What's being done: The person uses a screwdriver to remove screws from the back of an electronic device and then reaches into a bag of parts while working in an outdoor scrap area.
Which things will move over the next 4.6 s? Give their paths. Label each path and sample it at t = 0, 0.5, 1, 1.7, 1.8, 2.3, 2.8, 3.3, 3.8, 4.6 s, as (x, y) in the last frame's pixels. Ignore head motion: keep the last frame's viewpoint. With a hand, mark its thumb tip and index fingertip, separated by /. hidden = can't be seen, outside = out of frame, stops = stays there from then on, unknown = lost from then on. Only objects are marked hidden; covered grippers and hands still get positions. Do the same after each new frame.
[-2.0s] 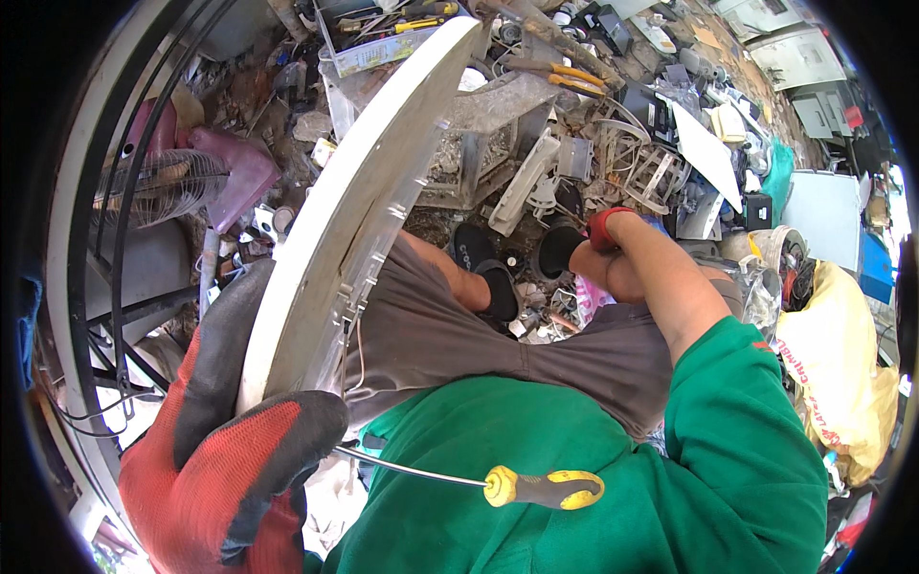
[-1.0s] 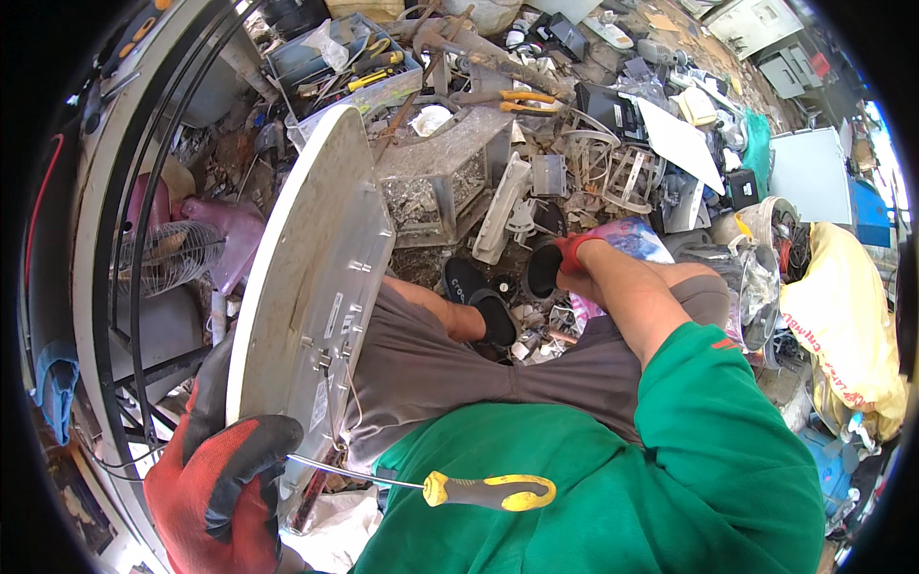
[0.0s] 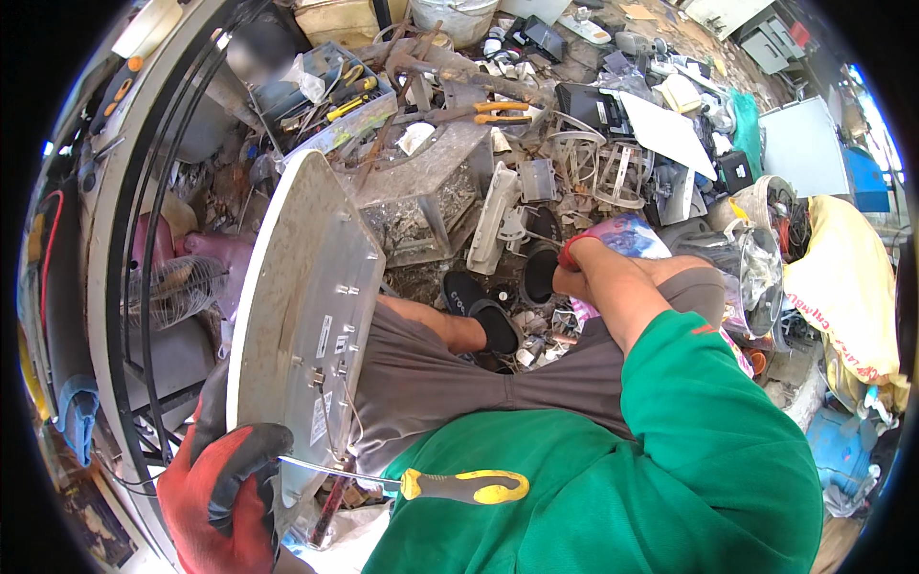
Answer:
white and grey flat panel antenna: (306, 330) (307, 329) (300, 328) (295, 331) (292, 334) (290, 334) (299, 326) (288, 336) stops
yellow and grey handled screwdriver: (412, 484) (402, 475) (393, 464) (387, 467) (383, 467) (382, 467) (383, 468) (368, 470) (352, 460) (342, 443)
left hand: (244, 490)/(252, 446) (231, 479)/(242, 434) (228, 473)/(243, 431) (228, 466)/(245, 431) (226, 465)/(243, 431) (225, 470)/(242, 434) (219, 466)/(226, 424) (219, 468)/(235, 439) (209, 458)/(215, 426) (206, 442)/(212, 410)
right hand: (569, 270)/(573, 271) (555, 277)/(558, 271) (575, 280)/(579, 277) (555, 290)/(555, 285) (551, 289)/(557, 284) (556, 289)/(567, 276) (560, 276)/(566, 271) (583, 238)/(595, 252) (557, 304)/(555, 302) (578, 224)/(577, 200)

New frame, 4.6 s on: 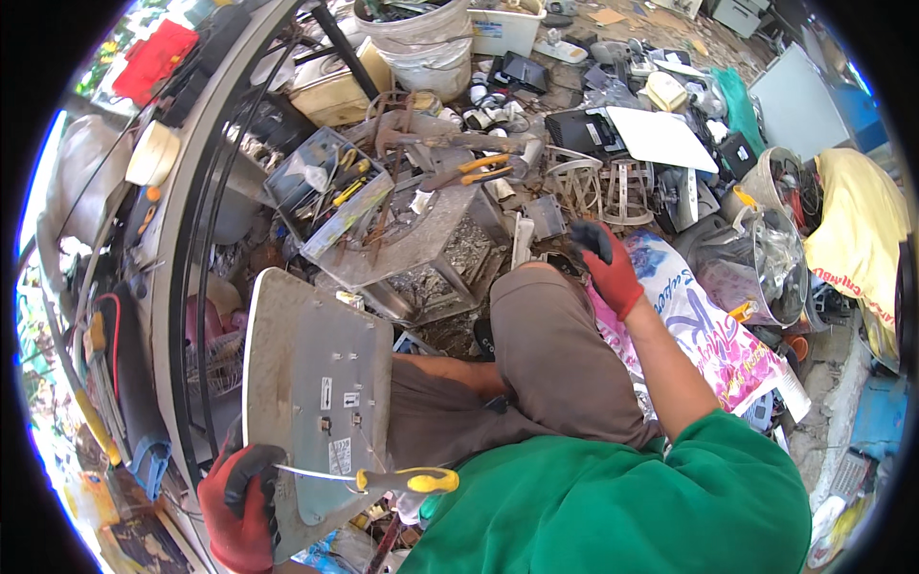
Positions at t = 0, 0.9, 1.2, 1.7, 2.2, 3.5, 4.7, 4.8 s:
white and grey flat panel antenna: (317, 399) (298, 418) (307, 412) (313, 411) (312, 413) (308, 414) stops
yellow and grey handled screwdriver: (365, 481) (629, 321) (636, 267) (629, 297) (626, 290) (628, 294) stops
left hand: (256, 480)/(260, 457) (231, 471)/(234, 443) (231, 472)/(235, 440) (234, 474)/(232, 439) (235, 470)/(234, 442) (230, 468)/(232, 442) stops
right hand: (583, 255)/(578, 231) (587, 335)/(561, 288) (621, 275)/(614, 271) (609, 312)/(608, 304) stops

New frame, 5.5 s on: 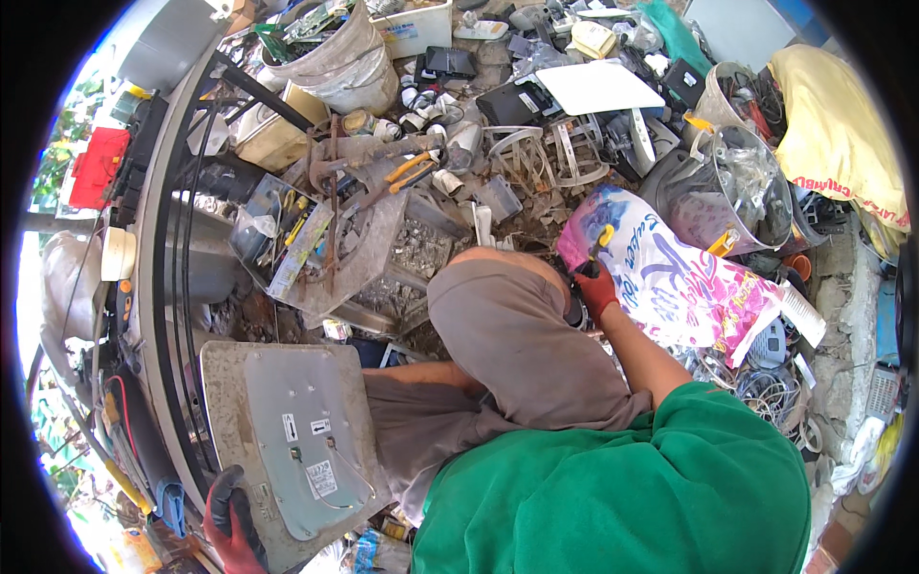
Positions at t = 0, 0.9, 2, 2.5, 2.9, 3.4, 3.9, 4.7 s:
yellow and grey handled screwdriver: (596, 250) (607, 261) (600, 246) (603, 259) (602, 287) (609, 299) (605, 301) (598, 298)
right hand: (576, 271)/(578, 266) (580, 279)/(582, 268) (574, 270)/(574, 262) (575, 273)/(572, 269) (577, 286)/(577, 284) (580, 292)/(581, 292) (579, 297)/(580, 296) (573, 298)/(579, 294)

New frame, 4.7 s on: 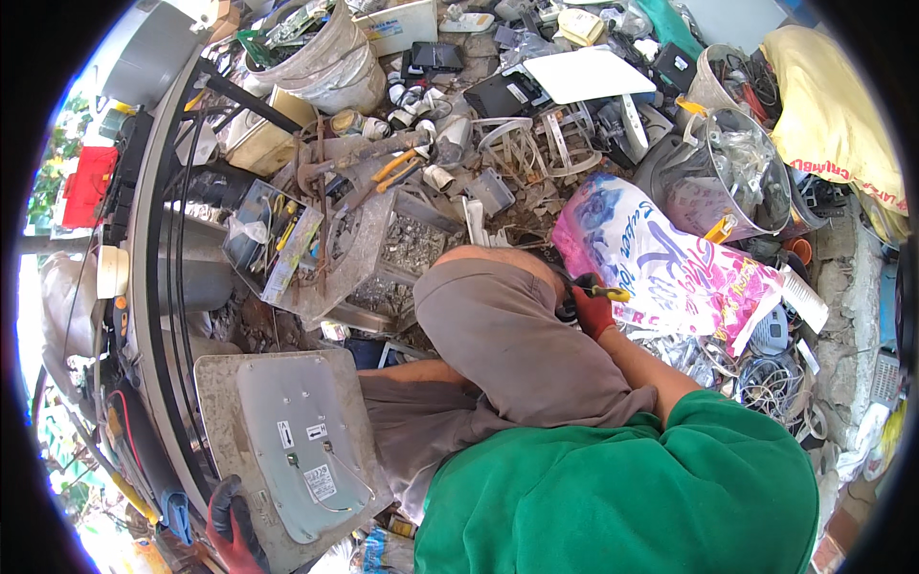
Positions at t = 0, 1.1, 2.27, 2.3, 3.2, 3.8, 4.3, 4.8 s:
yellow and grey handled screwdriver: (596, 291) (605, 258) (602, 255) (598, 252) (575, 233) (560, 240) (578, 242) (566, 223)
right hand: (571, 292)/(577, 287) (576, 272)/(583, 269) (578, 277)/(579, 273) (574, 276)/(575, 272) (564, 267)/(563, 258) (560, 275)/(562, 258) (565, 274)/(568, 268) (557, 256)/(561, 248)

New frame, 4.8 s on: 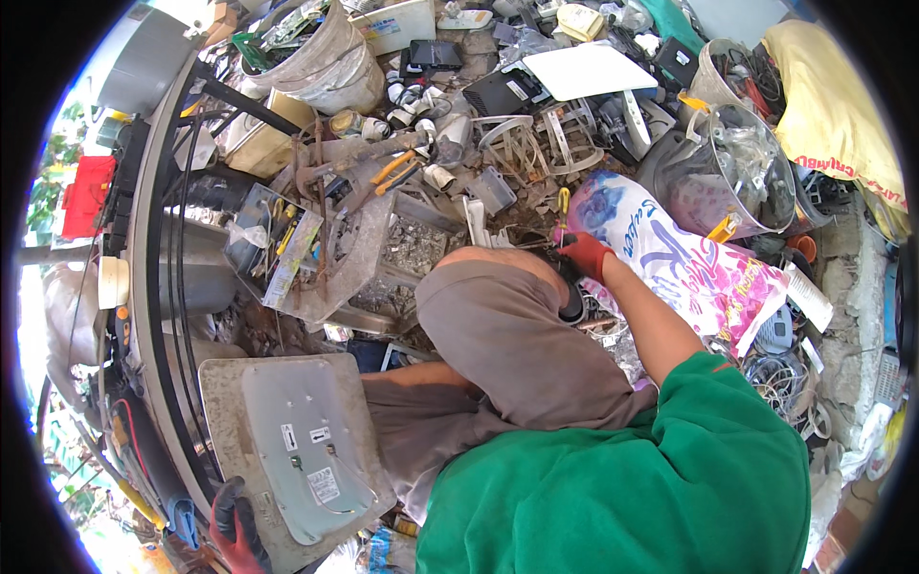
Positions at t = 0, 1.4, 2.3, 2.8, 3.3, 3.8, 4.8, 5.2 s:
yellow and grey handled screwdriver: (563, 221) (537, 217) (535, 221) (530, 230) (517, 235) (521, 217) (564, 227) (567, 227)
right hand: (554, 254)/(559, 246) (541, 249)/(543, 242) (541, 254)/(544, 245) (539, 258)/(538, 241) (533, 264)/(530, 247) (530, 250)/(526, 234) (550, 254)/(552, 240) (548, 253)/(547, 246)

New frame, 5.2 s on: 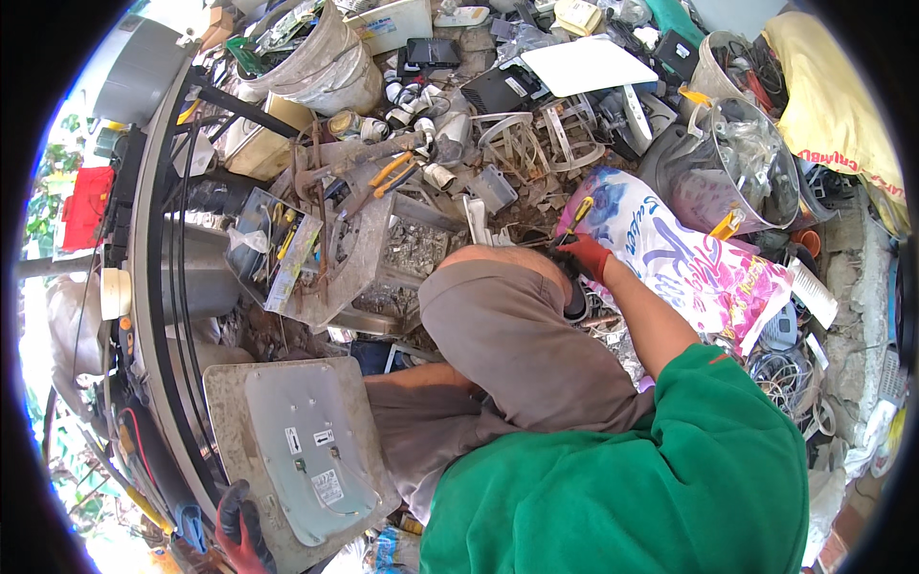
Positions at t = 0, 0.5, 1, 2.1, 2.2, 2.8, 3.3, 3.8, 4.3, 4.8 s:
yellow and grey handled screwdriver: (574, 222) (552, 218) (547, 216) (541, 220) (543, 221) (520, 227) (525, 229) (524, 227) (517, 235) (502, 242)
right hand: (556, 249)/(555, 242) (545, 252)/(540, 243) (544, 260)/(542, 246) (540, 259)/(534, 256) (542, 260)/(537, 257) (541, 261)/(532, 256) (535, 260)/(536, 255) (529, 261)/(530, 257) (522, 268)/(527, 264) (511, 266)/(512, 265)

